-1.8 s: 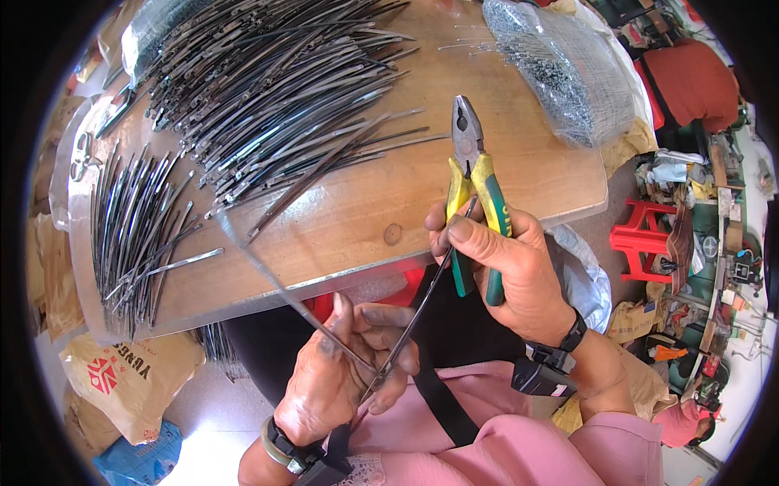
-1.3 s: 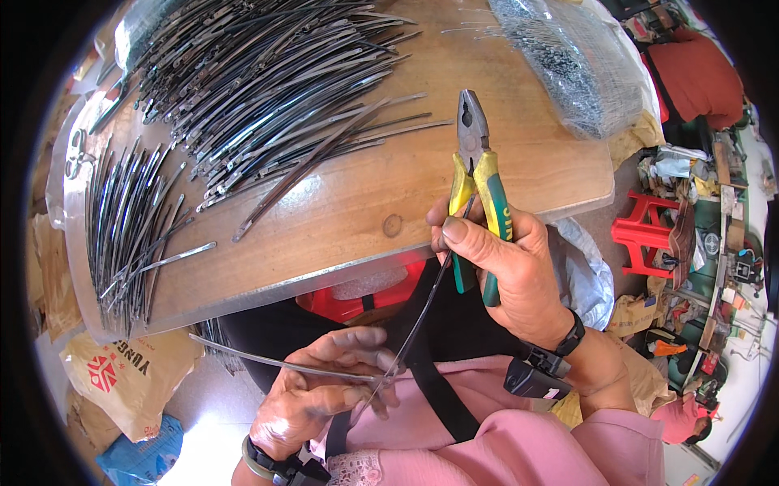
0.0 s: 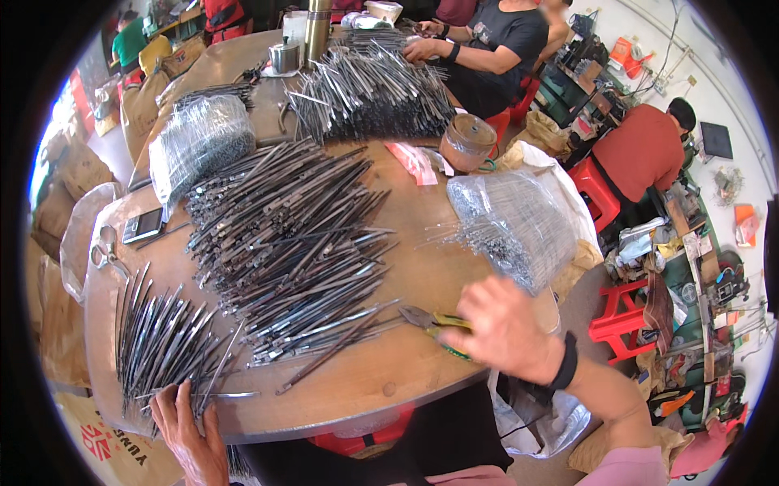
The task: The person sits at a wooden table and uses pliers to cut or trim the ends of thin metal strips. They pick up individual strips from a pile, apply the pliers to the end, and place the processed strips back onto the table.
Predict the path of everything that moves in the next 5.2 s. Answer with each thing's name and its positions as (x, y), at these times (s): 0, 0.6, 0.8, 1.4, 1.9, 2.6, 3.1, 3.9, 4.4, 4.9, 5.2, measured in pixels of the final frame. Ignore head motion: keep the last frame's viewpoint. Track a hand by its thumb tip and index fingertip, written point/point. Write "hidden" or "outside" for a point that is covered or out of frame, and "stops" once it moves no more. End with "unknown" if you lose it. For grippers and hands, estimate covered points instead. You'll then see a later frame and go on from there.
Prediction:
red and white snack packet: (414, 162) (410, 158) (424, 155) (405, 424) (371, 464) hidden hidden hidden hidden hidden hidden
left hand: (206, 415)/(189, 390) (272, 427)/(271, 415) (291, 434)/(286, 417) (411, 437)/(370, 388) (329, 457)/(344, 443) unknown
right hand: (447, 328)/(467, 305) (425, 168)/(432, 162) (449, 177)/(449, 166) (446, 442)/(449, 436) (435, 469)/(420, 468) outside outside outside outside outside outside

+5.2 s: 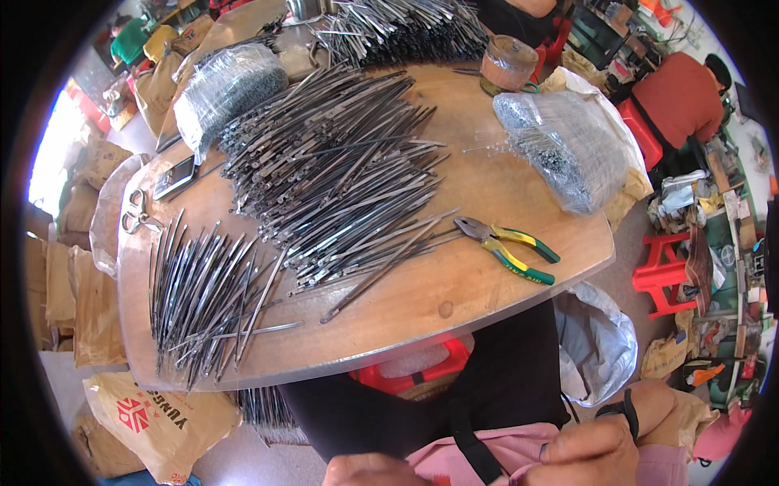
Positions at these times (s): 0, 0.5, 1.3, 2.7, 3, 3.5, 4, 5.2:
red and white snack packet: hidden (439, 414) (439, 325) (466, 86) stops
hinged metal strip: (371, 279) (371, 279) (371, 279) (371, 279) (375, 280) (369, 302) (409, 333) (420, 397)
thin steel wire: hidden hidden hidden hidden hidden (577, 222) (535, 323) (436, 403)
left hand: outside (454, 448)/(448, 370) (457, 356)/(407, 250) (392, 406)/(392, 384) (338, 337)/(332, 321) (331, 371)/(324, 364) (426, 382)/(421, 357) (418, 406)/(427, 385)
right hand: outside (466, 439)/(448, 428) (492, 335)/(488, 315) (520, 167)/(523, 165) (493, 162)/(488, 157) (628, 230)/(625, 216) (640, 256)/(626, 244) (479, 361)/(482, 354)

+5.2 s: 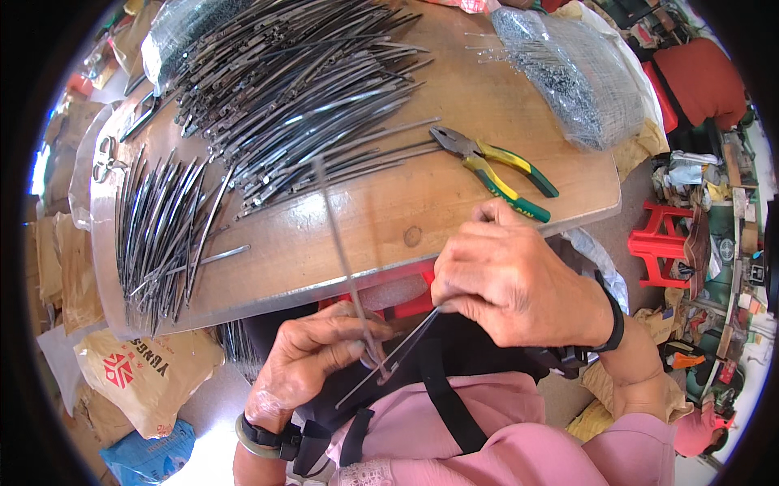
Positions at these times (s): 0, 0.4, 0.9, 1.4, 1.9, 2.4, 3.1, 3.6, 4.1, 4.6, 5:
yellow and green pliers: (484, 163) (484, 163) (513, 167) (460, 294) (398, 297) (477, 230) (566, 59) outside (650, 158) (602, 193) (554, 215)
hinged metal strip: (371, 346) (354, 338) (354, 314) (379, 331) (323, 326) (206, 232) hidden hidden hidden hidden hidden
hinged metal strip: hidden hidden hidden hidden hidden hidden hidden (277, 149) (374, 256) (389, 272) (380, 326)
thin steel wire: (396, 352) (373, 325) (372, 255) (395, 271) (331, 268) hidden hidden hidden hidden hidden hidden
thin steel wire: hidden hidden hidden hidden hidden hidden hidden hidden (558, 155) (514, 269) (460, 290)
left hand: (375, 353)/(389, 329) (375, 301)/(389, 304) (364, 277)/(382, 275) (381, 300)/(371, 294) (302, 308)/(296, 303) (193, 276)/(179, 260) (275, 108)/(277, 93) (234, 207)/(233, 198) (335, 296)/(345, 299) (410, 329)/(416, 306) (404, 342)/(402, 331)
right hand: (451, 305)/(454, 298) (475, 240)/(485, 191) (511, 213)/(527, 197) (468, 337)/(464, 296) (430, 340)/(432, 298) (462, 273)/(477, 260) (557, 85)/(556, 70) (520, 27)/(520, 9) (621, 181)/(622, 173) (597, 242)/(588, 230) (525, 265)/(531, 242)

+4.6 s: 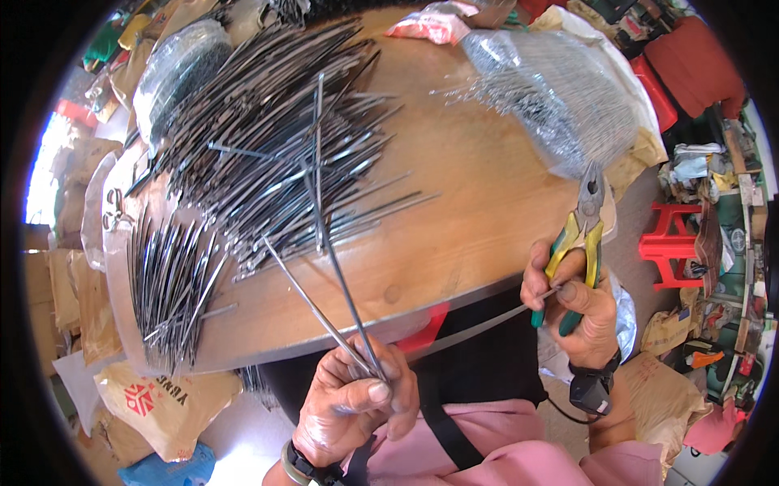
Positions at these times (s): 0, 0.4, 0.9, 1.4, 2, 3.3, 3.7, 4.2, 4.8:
yellow and green pliers: (578, 241) (525, 272) (395, 329) (441, 348) (440, 353) (669, 190) (717, 230) (626, 252) (489, 271)
hinged metal strip: (359, 340) (368, 374) (365, 393) (364, 391) (381, 376) hidden hidden hidden hidden
hinged metal strip: (319, 158) (319, 158) (319, 158) (319, 158) (319, 158) (296, 192) (291, 288) (342, 364) (383, 350)
thin steel wire: (487, 323) (433, 346) (381, 389) (384, 344) (389, 329) hidden hidden hidden hidden
thin steel wire: hidden hidden hidden hidden hidden (559, 144) (603, 192) (490, 365) (430, 347)
left hand: (378, 390)/(385, 368) (391, 388)/(389, 378) (369, 397)/(377, 376) (374, 354)/(390, 348) (366, 365)/(371, 356) (273, 268)/(270, 267) (286, 340)/(291, 321) (367, 403)/(379, 371) (394, 380)/(396, 377)
right hand: (574, 291)/(567, 277) (496, 321)/(501, 299) (451, 341)/(429, 326) (459, 345)/(454, 330) (457, 386)/(448, 353) (629, 210)/(627, 196) (671, 237)/(673, 223) (599, 307)/(593, 287) (458, 341)/(466, 321)

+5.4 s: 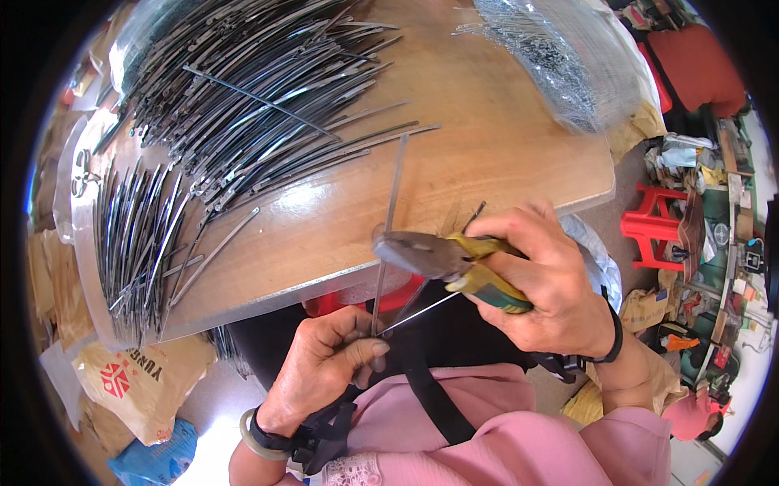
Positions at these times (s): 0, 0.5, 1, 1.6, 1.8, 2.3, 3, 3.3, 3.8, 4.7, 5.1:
yellow and green pliers: (463, 265) (416, 285) (481, 279) (430, 323) (378, 302) (525, 128) outside (439, 6) hidden (613, 162) (608, 114)
hinged metal strip: (376, 310) (372, 341) (336, 335) (359, 355) (292, 351) (157, 254) hidden hidden hidden hidden hidden
hinged metal strip: hidden hidden hidden hidden hidden hidden hidden hidden hidden (153, 291) (288, 275)
thin steel wire: (420, 312) (379, 354) (372, 298) (381, 288) (313, 281) hidden hidden hidden hidden hidden hidden
left hand: (382, 345)/(384, 341) (364, 358)/(379, 325) (364, 311)/(377, 315) (367, 330)/(370, 323) (299, 326)/(305, 318) (166, 287)/(130, 255) (185, 176)/(179, 134) (217, 112)/(231, 79) (190, 92)/(206, 74) (256, 400)/(176, 254) (321, 340)/(315, 308)
right hand: (480, 296)/(483, 270) (468, 306)/(455, 285) (468, 307)/(476, 281) (451, 356)/(447, 323) (415, 344)/(409, 302) (493, 163)/(508, 161) (511, 23)/(514, 11) (487, 34)/(478, 19) (691, 72)/(706, 60) (635, 206)/(615, 196) (593, 191)/(563, 171)

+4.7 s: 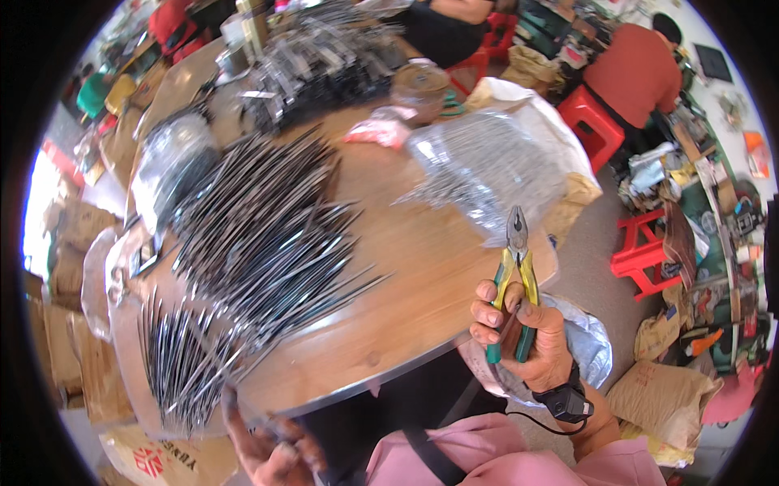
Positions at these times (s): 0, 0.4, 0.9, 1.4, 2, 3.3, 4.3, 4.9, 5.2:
yellow and green pliers: (514, 279) (479, 270) (415, 340) (384, 358) (443, 352) (454, 171) (485, 286) (495, 273) (477, 297)
hinged metal strip: (237, 395) (318, 386) (380, 378) (368, 404) (360, 398) hidden hidden hidden hidden
hinged metal strip: hidden hidden hidden hidden hidden hidden (333, 390) (348, 402) (348, 403)
thin steel wire: hidden (404, 377) (397, 381) (376, 406) (358, 374) hidden hidden hidden hidden
thin steel wire: hidden hidden hidden hidden hidden hidden (418, 363) (419, 366) (408, 377)
left hand: (304, 452)/(247, 375) (341, 421)/(337, 404) (390, 410)/(386, 402) (369, 417)/(370, 392) (358, 393)/(365, 392) (290, 333)/(268, 296) (346, 418)/(347, 370) (367, 409)/(365, 397) (364, 411)/(363, 404)
right hand: (533, 307)/(521, 302) (472, 323)/(463, 309) (439, 354)/(427, 335) (426, 364)/(411, 352) (435, 380)/(434, 362) (453, 182)/(451, 165) (499, 321)/(494, 314) (478, 327)/(477, 314) (464, 336)/(458, 327)

